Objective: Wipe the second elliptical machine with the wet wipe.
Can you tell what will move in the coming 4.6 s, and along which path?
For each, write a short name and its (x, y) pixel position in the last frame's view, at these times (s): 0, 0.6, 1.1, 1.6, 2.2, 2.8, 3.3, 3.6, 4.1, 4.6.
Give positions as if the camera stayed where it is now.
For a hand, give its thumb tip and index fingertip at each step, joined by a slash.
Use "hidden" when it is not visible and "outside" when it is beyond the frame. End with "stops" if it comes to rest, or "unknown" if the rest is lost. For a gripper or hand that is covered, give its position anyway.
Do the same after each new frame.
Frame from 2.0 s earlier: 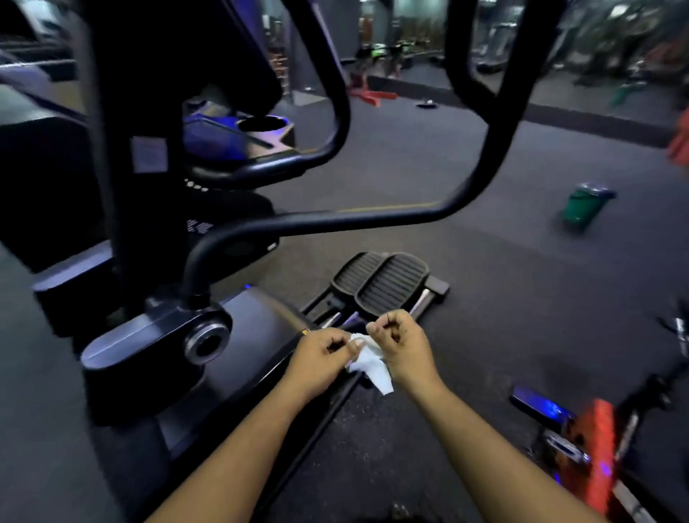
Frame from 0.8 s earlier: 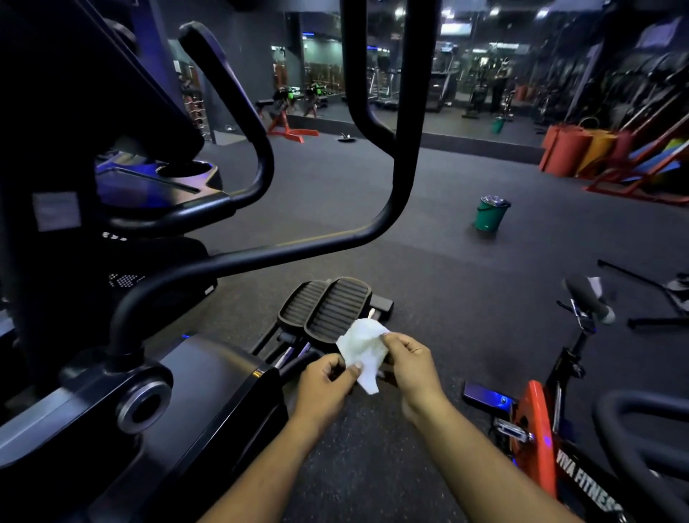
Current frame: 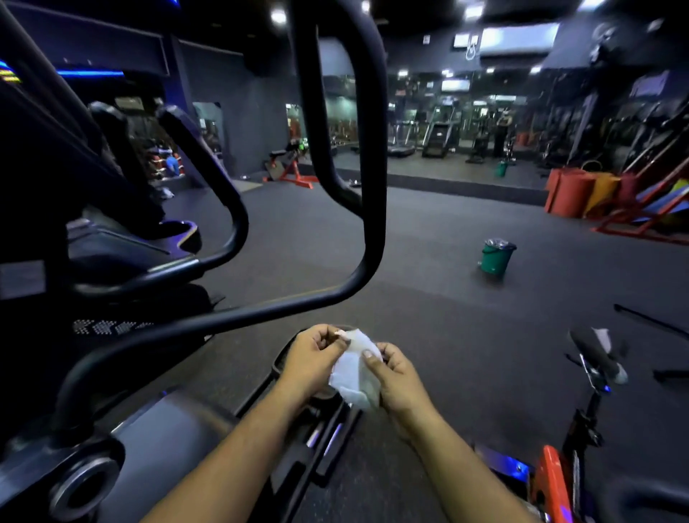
white wet wipe: (355, 370) (394, 141) outside outside (357, 30) (373, 82) (367, 66) (375, 177) outside (342, 180)
left hand: (343, 341)/(344, 344) (353, 170)/(350, 138) (337, 152)/(325, 80) (335, 154)/(326, 80) (333, 156)/(328, 77) (336, 149)/(330, 76) (329, 161)/(316, 93) (324, 171)/(313, 106) (304, 185)/(303, 120) (298, 204)/(293, 148)
right hand: (366, 353)/(362, 354) (407, 141)/(400, 113) (351, 31)/outside (324, 23)/outside (364, 83)/(336, 55) (373, 128)/(349, 113) (370, 114)/(347, 97) (371, 216)/(356, 199) (310, 35)/outside (343, 218)/(328, 199)

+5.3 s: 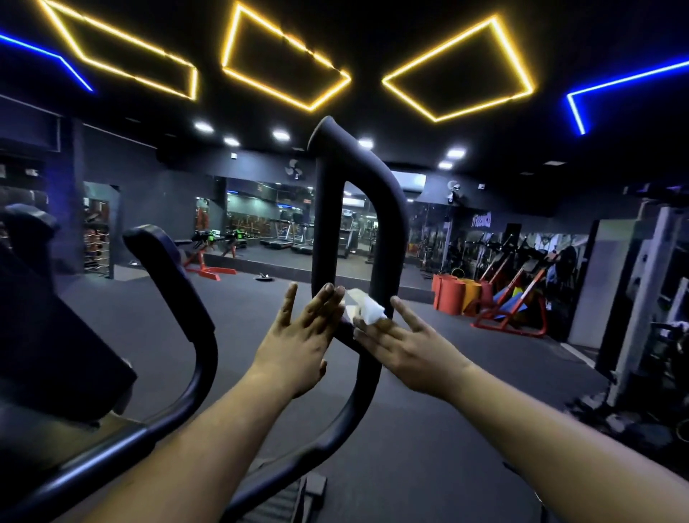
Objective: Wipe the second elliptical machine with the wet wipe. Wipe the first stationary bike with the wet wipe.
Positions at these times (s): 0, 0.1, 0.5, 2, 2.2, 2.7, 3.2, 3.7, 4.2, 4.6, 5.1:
white wet wipe: (363, 307) (366, 293) (389, 277) outside (455, 497) (464, 462) (507, 455) (489, 418) (455, 382) (458, 364) (491, 373)
left hand: (329, 351)/(341, 297) (324, 349)/(338, 295) (334, 357)/(342, 296) outside (465, 490)/(459, 512) (474, 454)/(469, 463) (496, 446)/(496, 452) (489, 413)/(485, 420) (446, 374)/(452, 379) (458, 363)/(455, 361) (481, 365)/(488, 365)
right hand: (391, 341)/(362, 324) (395, 319)/(365, 302) (401, 311)/(380, 284) outside (451, 522)/(457, 518) (466, 463)/(465, 466) (517, 444)/(514, 455) (491, 411)/(495, 415) (466, 381)/(461, 389) (468, 371)/(465, 371) (505, 374)/(501, 371)

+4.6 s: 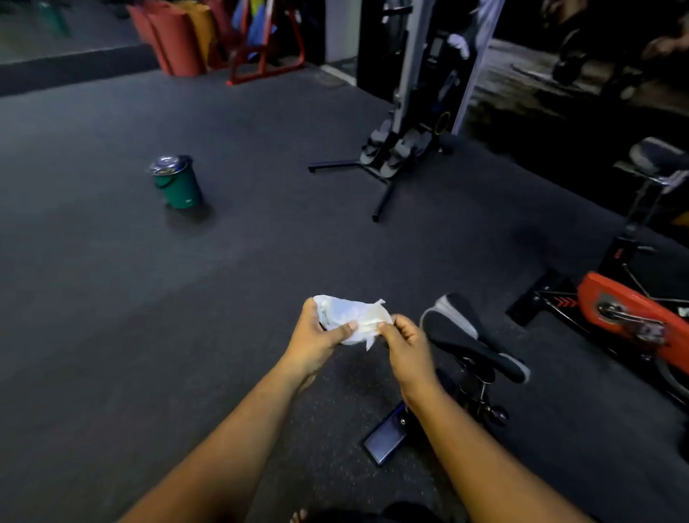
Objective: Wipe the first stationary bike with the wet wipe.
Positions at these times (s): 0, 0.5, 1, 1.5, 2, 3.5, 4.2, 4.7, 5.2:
white wet wipe: (353, 320) (409, 288) (430, 254) (437, 256) (486, 280) (496, 257) (478, 275) (492, 318) (482, 343)
left hand: (355, 325)/(336, 308) (385, 279)/(383, 256) (427, 238)/(433, 243) (456, 243)/(458, 253) (501, 255)/(490, 268) (521, 238)/(492, 274) (489, 264)/(491, 270) (462, 298)/(490, 304) (423, 307)/(472, 309)
right hand: (381, 325)/(376, 334) (430, 272)/(427, 278) (440, 269)/(449, 262) (453, 265)/(471, 274) (521, 298)/(512, 296) (499, 254)/(501, 262) (494, 282)/(501, 273) (487, 320)/(504, 320) (446, 308)/(478, 338)

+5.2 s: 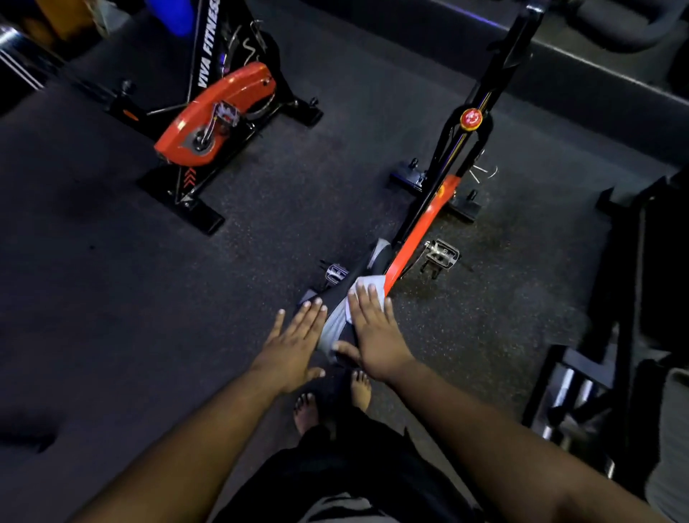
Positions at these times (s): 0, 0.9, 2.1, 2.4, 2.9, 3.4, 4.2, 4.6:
white wet wipe: (367, 292) (359, 274) (370, 302) (367, 325) (372, 333) (325, 332) (355, 313) (380, 315)
left hand: (327, 371)/(320, 305) (310, 359)/(313, 303) (296, 334)/(328, 301) (297, 331)/(349, 283) (322, 287)/(378, 275) (320, 273)/(373, 276) (346, 270)/(382, 289) (343, 261)/(384, 287)
right hand: (332, 343)/(353, 294) (327, 343)/(342, 279) (312, 322)/(372, 299) (304, 337)/(369, 320) (319, 310)/(379, 327) (275, 291)/(325, 324) (326, 256)/(363, 310) (369, 264)/(391, 320)

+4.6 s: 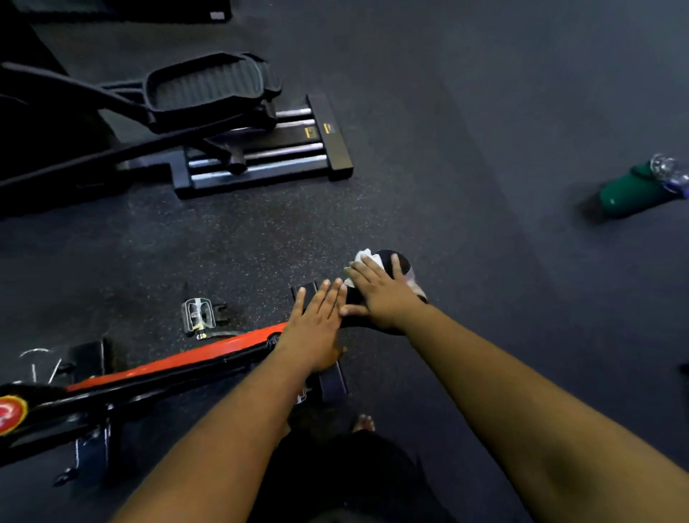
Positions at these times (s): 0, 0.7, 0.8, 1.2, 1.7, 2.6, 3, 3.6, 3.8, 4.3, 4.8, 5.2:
white wet wipe: (365, 265) (414, 286) (415, 303) (379, 290) (321, 336) (266, 343) (267, 345) (276, 330) (275, 338) (242, 360) (121, 424) outside
left hand: (348, 342)/(340, 285) (343, 347)/(349, 283) (342, 350)/(347, 285) (344, 349)/(346, 285) (290, 385)/(299, 326) (266, 369)/(260, 335) (276, 349)/(268, 325) (277, 350)/(270, 327) (276, 355)/(265, 330) (233, 361)/(259, 364) (119, 435)/(126, 429) outside
right hand: (343, 307)/(350, 262) (367, 328)/(407, 281) (370, 356)/(407, 303) (376, 334)/(370, 292) (332, 361)/(312, 339) (263, 356)/(266, 342) (267, 346)/(264, 325) (275, 353)/(272, 346) (281, 359)/(272, 353) (255, 388)/(236, 364) (118, 426)/(122, 387) outside

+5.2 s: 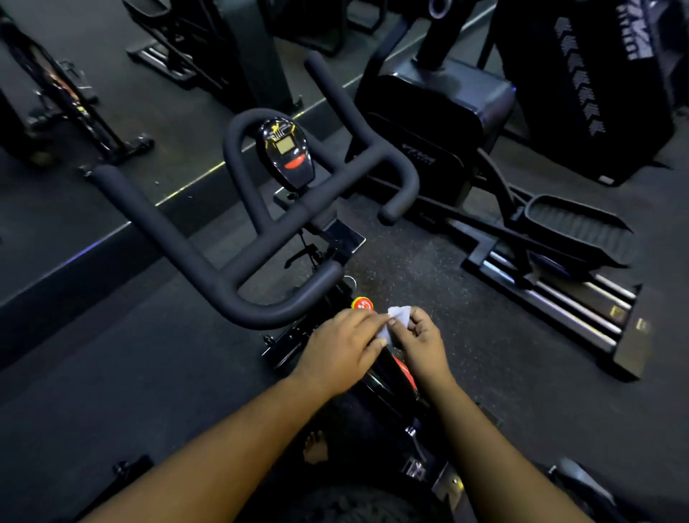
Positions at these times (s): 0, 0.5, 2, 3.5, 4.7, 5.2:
white wet wipe: (396, 320) (368, 282) (378, 267) (310, 260) hidden hidden
left hand: (382, 337)/(385, 315) (345, 271)/(323, 226) (341, 267)/(314, 223) (303, 287)/(263, 228) (257, 329)/(235, 241) (258, 332)/(236, 243)
right hand: (393, 325)/(392, 318) (379, 289)/(365, 276) (389, 281)/(379, 252) (333, 282)/(311, 251) (272, 293)/(300, 293) (256, 324)/(302, 294)

